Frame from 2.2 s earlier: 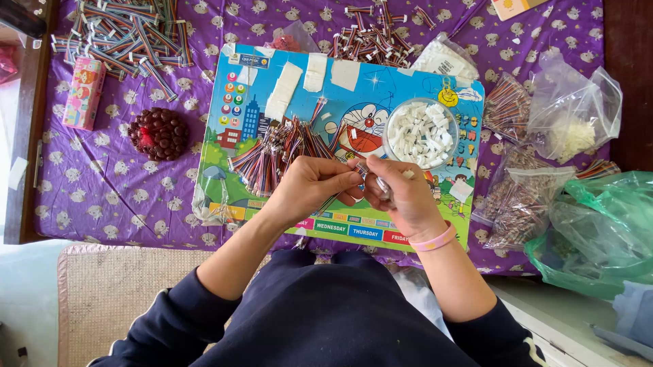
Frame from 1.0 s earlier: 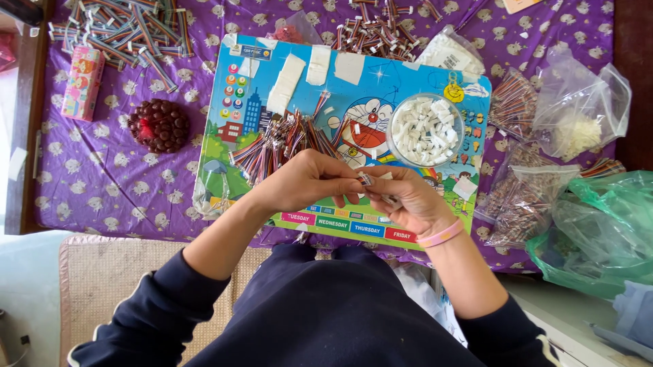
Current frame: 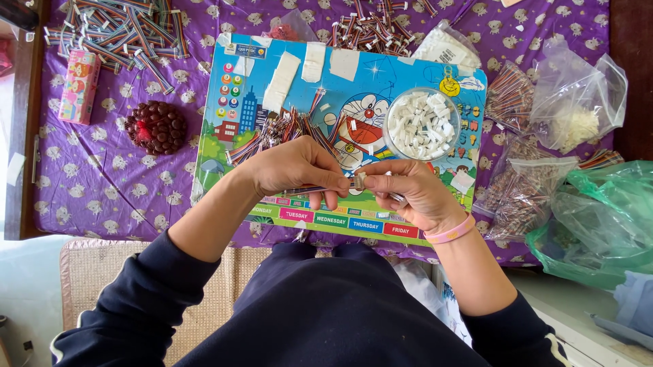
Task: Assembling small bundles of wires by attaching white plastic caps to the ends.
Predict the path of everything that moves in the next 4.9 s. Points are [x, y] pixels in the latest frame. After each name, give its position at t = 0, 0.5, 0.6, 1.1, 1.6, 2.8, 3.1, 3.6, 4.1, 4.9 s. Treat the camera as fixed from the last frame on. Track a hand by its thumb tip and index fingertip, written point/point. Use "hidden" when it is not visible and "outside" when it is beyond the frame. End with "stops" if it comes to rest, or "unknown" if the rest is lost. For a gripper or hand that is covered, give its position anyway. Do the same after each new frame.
multicolored wire bundle: [318, 189] [319, 190] [318, 191] [318, 191] [347, 179] [377, 187] stops
multicolored wire bundle: [315, 103] [315, 103] [315, 103] [315, 103] [315, 103] [315, 103] [321, 102] [373, 141] [359, 137] [360, 133]
handful of white plastic caps: [398, 198] [397, 200] [397, 200] [388, 182] [386, 182] [426, 194] [419, 187] [401, 171] [394, 202] hidden
left hand: [346, 190]/[346, 194] [348, 192]/[348, 196] [348, 192]/[349, 194] [346, 195]/[348, 195] [350, 182]/[350, 192] [371, 174]/[372, 174] [315, 106]/[314, 107] [354, 134]/[366, 141] [359, 160]/[369, 157] [369, 135]/[354, 158]
right hand: [366, 183]/[360, 171] [368, 186]/[360, 175] [369, 185]/[360, 177] [362, 187]/[356, 179] [356, 185]/[356, 177] [420, 163]/[412, 173] [410, 159]/[402, 165] [377, 137]/[372, 152] [366, 170]/[367, 179] [361, 185]/[356, 186]

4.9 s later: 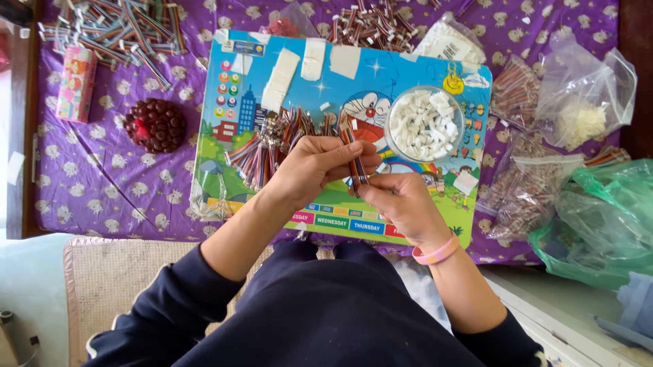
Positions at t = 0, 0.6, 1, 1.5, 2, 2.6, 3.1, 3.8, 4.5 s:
multicolored wire bundle: [353, 155] [307, 230] [302, 239] [324, 215] [333, 199] [307, 216] [306, 223] [323, 205] [348, 182]
handful of white plastic caps: hidden hidden hidden hidden [391, 193] [401, 201] [401, 205] [392, 185] [385, 183]
left hand: [366, 142]/[351, 166] [367, 192]/[358, 210] [366, 194]/[354, 210] [363, 180]/[366, 188] [355, 183]/[364, 182] [346, 192]/[350, 195] [346, 199]/[350, 198] [346, 195]/[347, 199] [348, 184]/[350, 194]
right hand: [359, 191]/[353, 192] [359, 169]/[348, 169] [355, 168]/[346, 170] [359, 154]/[358, 168] [368, 167]/[360, 151] [369, 180]/[359, 173] [369, 186]/[360, 175] [358, 190]/[356, 179] [355, 180]/[357, 173]

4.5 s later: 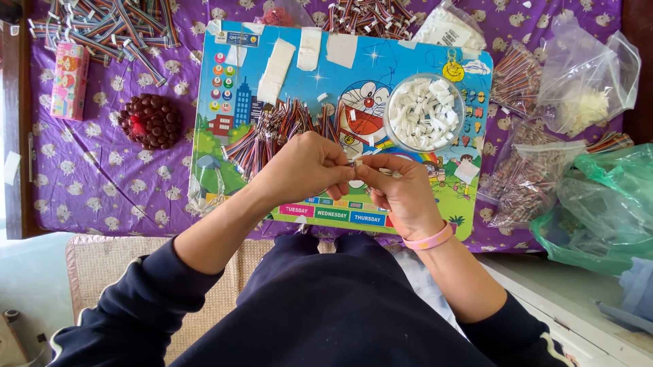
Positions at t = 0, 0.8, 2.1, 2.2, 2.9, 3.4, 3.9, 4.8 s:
multicolored wire bundle: [349, 169] [349, 172] [360, 159] [359, 157] [359, 163] [358, 164] [362, 165] [374, 182]
handful of white plastic caps: [388, 172] [390, 175] [398, 192] [396, 191] [393, 194] [392, 199] [390, 203] hidden
left hand: [349, 174]/[351, 185] [345, 171]/[344, 187] [357, 164]/[345, 167] [354, 162]/[344, 166] [357, 167]/[346, 171] [354, 167]/[344, 170] [358, 173]/[350, 177] [364, 184]/[362, 188]
right hand: [357, 170]/[359, 163] [359, 174]/[361, 166] [376, 163]/[372, 156] [374, 163]/[371, 156] [370, 170]/[367, 163] [367, 168]/[364, 161] [369, 172]/[366, 166] [387, 185]/[382, 180]

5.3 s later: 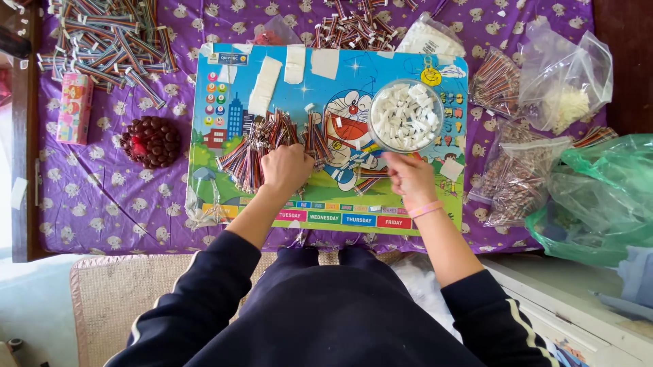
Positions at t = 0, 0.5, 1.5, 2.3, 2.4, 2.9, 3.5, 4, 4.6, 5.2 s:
multicolored wire bundle: [296, 158] [326, 145] [330, 189] [331, 189] [327, 189] [326, 200] [323, 197] [308, 197] [311, 196] [335, 187]
handful of white plastic caps: hidden hidden hidden [388, 200] [389, 203] hidden hidden [395, 207] [396, 208] [386, 185]
left hand: [303, 158]/[298, 164] [322, 158]/[322, 159] [347, 175]/[353, 187] [347, 185]/[352, 189] [345, 181]/[350, 186] [350, 197]/[355, 199] [349, 193]/[357, 193] [338, 197]/[341, 199] [337, 196]/[339, 198] [338, 192]/[341, 199]
right hand: [387, 152]/[384, 156] [337, 167]/[328, 172] [360, 157]/[349, 157] [363, 170]/[349, 161] [360, 176]/[351, 174] [352, 174]/[343, 177] [348, 170]/[337, 171] [360, 186]/[350, 175] [357, 190]/[352, 180] [353, 187]/[350, 178]

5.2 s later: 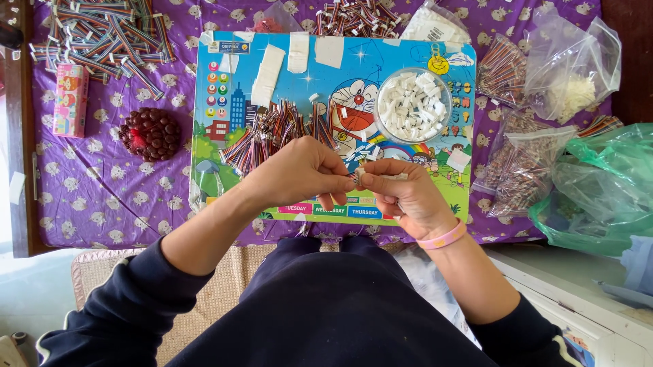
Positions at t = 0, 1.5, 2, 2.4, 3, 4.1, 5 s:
left hand: [351, 185]/[354, 192] [333, 168]/[337, 186] [335, 166]/[335, 181] [340, 170]/[344, 183] [346, 168]/[346, 169] [322, 142]/[313, 148] [333, 149]/[337, 144]
right hand: [364, 179]/[361, 170] [355, 169]/[354, 164] [349, 170]/[349, 166] [352, 172]/[352, 168] [355, 171]/[354, 169] [351, 153]/[346, 153] [340, 159]/[335, 156]

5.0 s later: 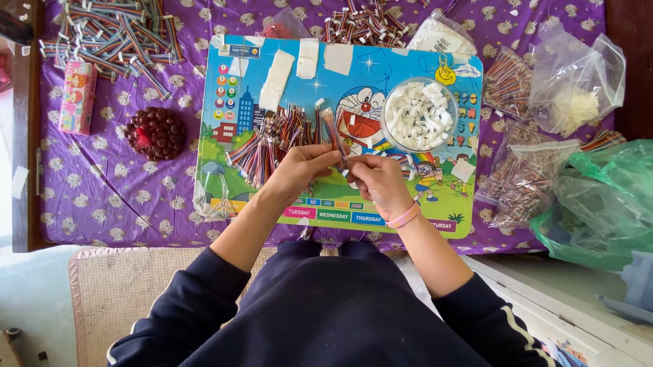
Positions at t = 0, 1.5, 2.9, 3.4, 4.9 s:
multicolored wire bundle: [335, 141] [348, 197] [349, 183] [334, 189] [351, 188]
left hand: [343, 155]/[347, 150] [373, 178]/[373, 192] [360, 183]/[366, 186] [356, 189]/[360, 191] [352, 193]/[354, 200]
right hand: [349, 165]/[343, 162] [365, 157]/[357, 158] [369, 182]/[360, 168] [379, 184]/[369, 174] [359, 192]/[359, 186]

